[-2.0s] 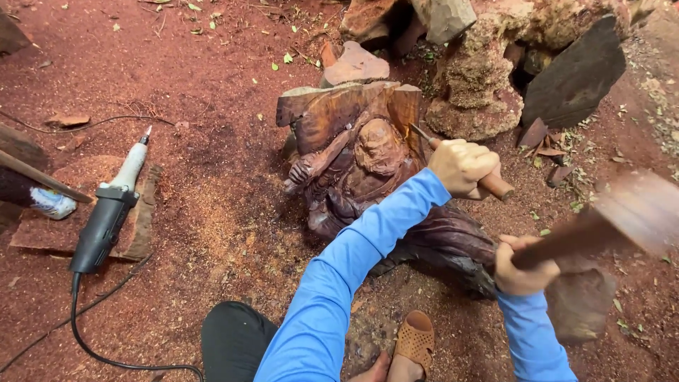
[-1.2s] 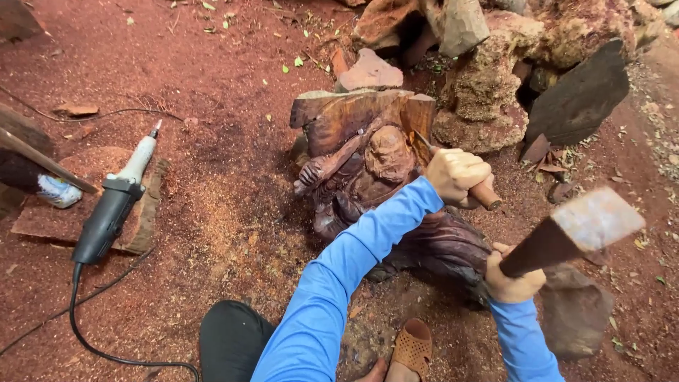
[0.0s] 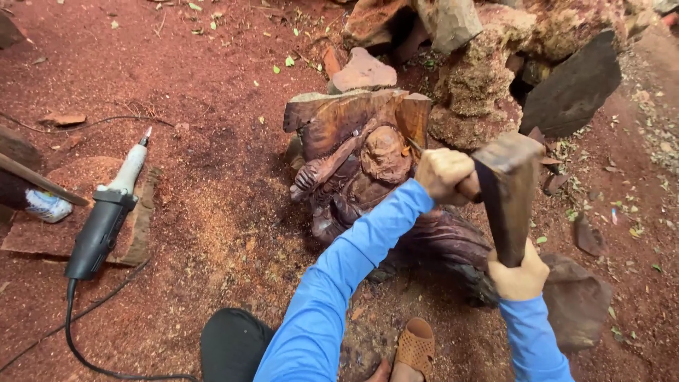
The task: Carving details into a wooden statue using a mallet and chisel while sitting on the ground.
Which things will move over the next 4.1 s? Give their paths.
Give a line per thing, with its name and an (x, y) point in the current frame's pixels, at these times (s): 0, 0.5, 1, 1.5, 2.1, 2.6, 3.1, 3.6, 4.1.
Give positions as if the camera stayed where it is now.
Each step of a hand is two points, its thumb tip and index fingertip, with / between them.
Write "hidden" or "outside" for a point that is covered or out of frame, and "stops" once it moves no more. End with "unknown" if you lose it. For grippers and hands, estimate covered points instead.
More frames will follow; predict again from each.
wood-handled chisel: (446, 171) (466, 187) (463, 186) (466, 181) (455, 185) (463, 177) (464, 192) (471, 185) (464, 185)
dark wooden mallet: (508, 202) (595, 251) (554, 248) (560, 238) (577, 245) (515, 215) (572, 240) (585, 272) (523, 219)
left hand: (480, 174)/(468, 180) (494, 196)/(486, 195) (493, 192)/(480, 194) (492, 181)/(481, 188) (491, 197)/(481, 194) (497, 184)/(488, 178) (502, 203)/(494, 197) (505, 191)/(492, 191) (495, 188)/(487, 192)
right hand: (496, 257)/(506, 242) (514, 262)/(524, 270) (501, 260)/(508, 265) (502, 258)/(504, 252) (505, 270)/(513, 270) (498, 261)/(502, 255) (503, 267)/(510, 269) (514, 271)/(522, 270) (508, 269)/(517, 255)

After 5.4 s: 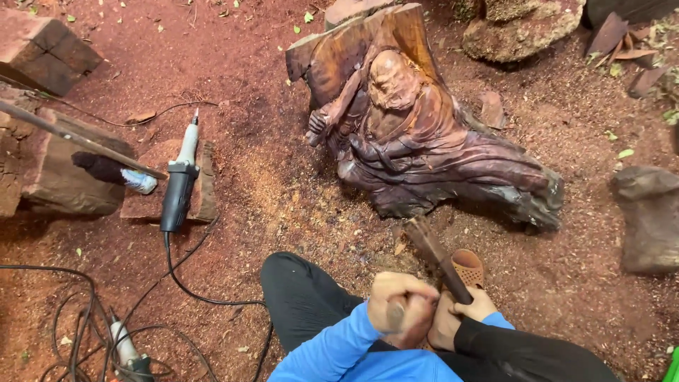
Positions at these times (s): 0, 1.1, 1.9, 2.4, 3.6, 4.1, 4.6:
wood-handled chisel: (397, 311) (402, 377) (483, 239) (508, 173) (496, 168) (488, 166) (487, 171)
dark wooden mallet: (439, 261) (471, 265) (566, 278) (621, 262) (596, 208) (579, 205) (564, 215)
left hand: (421, 301)/(431, 297) outside (507, 241)/(502, 237) (535, 193)/(539, 171) (525, 182)/(523, 166) (517, 173)/(513, 164) (512, 183)/(509, 170)
right hand: (454, 309)/(455, 298) (485, 320)/(488, 309) (502, 290)/(520, 284) (578, 268)/(597, 251) (546, 229)/(552, 219) (539, 225)/(550, 216) (531, 234)/(537, 225)

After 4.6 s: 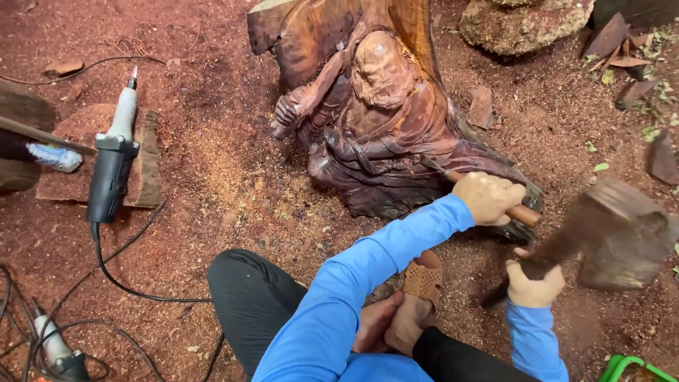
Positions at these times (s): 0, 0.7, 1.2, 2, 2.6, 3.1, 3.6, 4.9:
wood-handled chisel: (481, 191) (461, 192) (464, 196) (457, 194) (447, 188) (452, 207) (453, 193) (438, 209)
dark wooden mallet: (554, 249) (522, 244) (533, 269) (526, 260) (492, 246) (505, 260) (520, 252) (495, 253)
left hand: (505, 208)/(506, 195) (482, 211)/(485, 197) (484, 223)/(489, 210) (477, 217)/(484, 204) (465, 214)/(470, 197) (472, 234)/(479, 220) (474, 216)/(478, 202) (471, 229)/(466, 222)
right hand: (515, 263)/(523, 254) (483, 265)/(491, 258) (491, 284)/(501, 277) (471, 255)/(479, 257) (455, 254)/(461, 262) (460, 261)/(468, 262) (466, 258)/(475, 261) (460, 260)/(470, 260)

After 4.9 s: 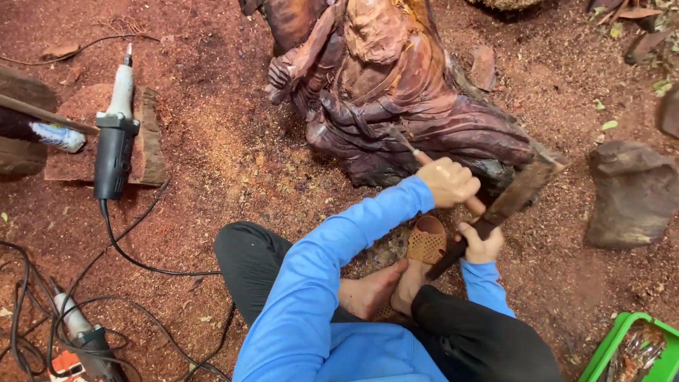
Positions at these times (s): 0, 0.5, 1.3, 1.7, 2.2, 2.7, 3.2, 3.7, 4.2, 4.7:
wood-handled chisel: (438, 172) (441, 154) (434, 167) (445, 159) (433, 158) (435, 175) (434, 168) (425, 160) (431, 167) (426, 177)
dark wooden mallet: (496, 213) (513, 226) (525, 228) (624, 256) (426, 248) (468, 253) (468, 246) (443, 221) (452, 222) (484, 243)
left hand: (472, 189)/(466, 183) (456, 181)/(465, 162) (459, 185)/(452, 179) (467, 168)/(464, 169) (456, 170)/(453, 166) (456, 211)/(455, 193) (467, 182)/(454, 183) (459, 180)/(445, 179) (462, 178)/(445, 181) (445, 201)/(440, 193)
right hand: (461, 222)/(472, 222) (462, 222)/(467, 228) (476, 233)/(482, 238) (561, 242)/(573, 254) (403, 246)/(411, 250) (432, 255)/(436, 255) (426, 254)/(430, 256) (413, 233)/(422, 240) (417, 235)/(426, 237) (432, 250)/(436, 263)

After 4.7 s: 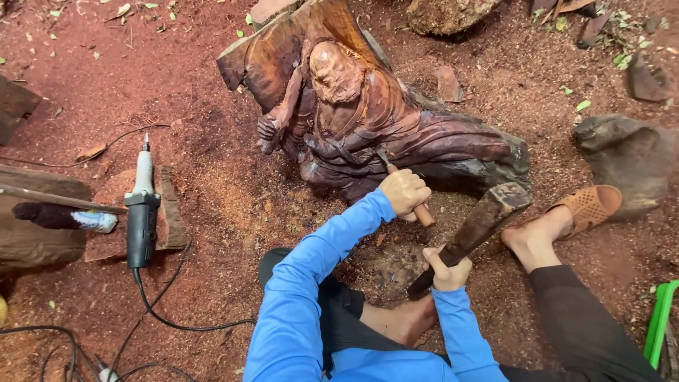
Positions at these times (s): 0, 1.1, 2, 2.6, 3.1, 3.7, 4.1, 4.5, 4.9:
wood-handled chisel: (404, 187) (397, 177) (424, 172) (414, 173) (269, 272) (278, 279) (324, 298) (428, 358) (447, 321)
dark wooden mallet: (472, 233) (438, 222) (462, 249) (422, 246) (463, 250) (493, 254) (470, 269) (455, 299) (468, 290)
left hand: (427, 204)/(420, 198) (425, 186)/(416, 185) (443, 185)/(446, 176) (422, 194)/(424, 183) (300, 264)/(289, 259) (298, 264)/(291, 271) (336, 276)/(335, 274) outside (411, 326)/(391, 333)
right hand: (427, 251)/(433, 262) (407, 242)/(419, 241) (440, 244)/(429, 250) (404, 246)/(401, 252) (456, 235)/(452, 246) (468, 260)/(467, 248) (454, 269)/(459, 263) (447, 300)/(443, 294) (462, 298)/(454, 284)

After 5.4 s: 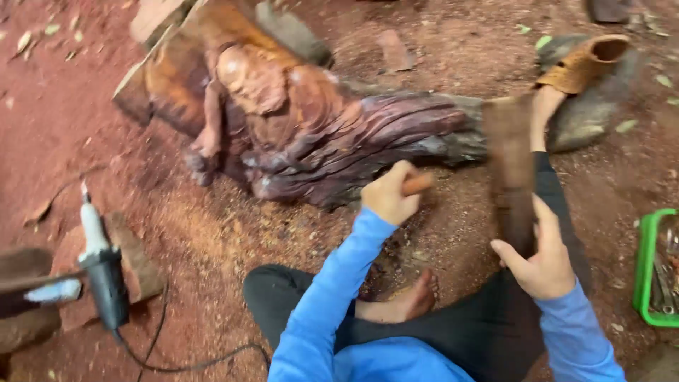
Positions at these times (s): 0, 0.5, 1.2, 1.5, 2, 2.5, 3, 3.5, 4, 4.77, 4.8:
wood-handled chisel: (408, 188) (449, 308) (347, 267) (375, 267) (556, 359) (490, 249) (433, 155) (441, 140) (406, 145) stops
dark wooden mallet: (516, 191) (484, 246) (494, 256) (498, 260) (498, 260) (498, 260) (528, 242) (518, 178) (493, 157) (514, 179) (478, 175)
left hand: (412, 190)/(411, 177) (458, 315)/(475, 305) (368, 271)/(371, 256) (393, 270)/(396, 258) outside/(570, 359) (511, 285)/(520, 265) (467, 153)/(459, 149) (464, 146)/(453, 132) (433, 145)/(428, 139) (439, 151)/(431, 140) (438, 151)/(430, 140)
right hand: (499, 249)/(526, 202) (497, 254)/(503, 241) (442, 258)/(442, 234) (550, 115)/(579, 85) (621, 65)/(616, 67) (487, 260)/(495, 242) (567, 292)/(561, 264) (501, 211)/(507, 203) (482, 208)/(501, 192) (460, 202)/(467, 193) (461, 202)/(469, 192)

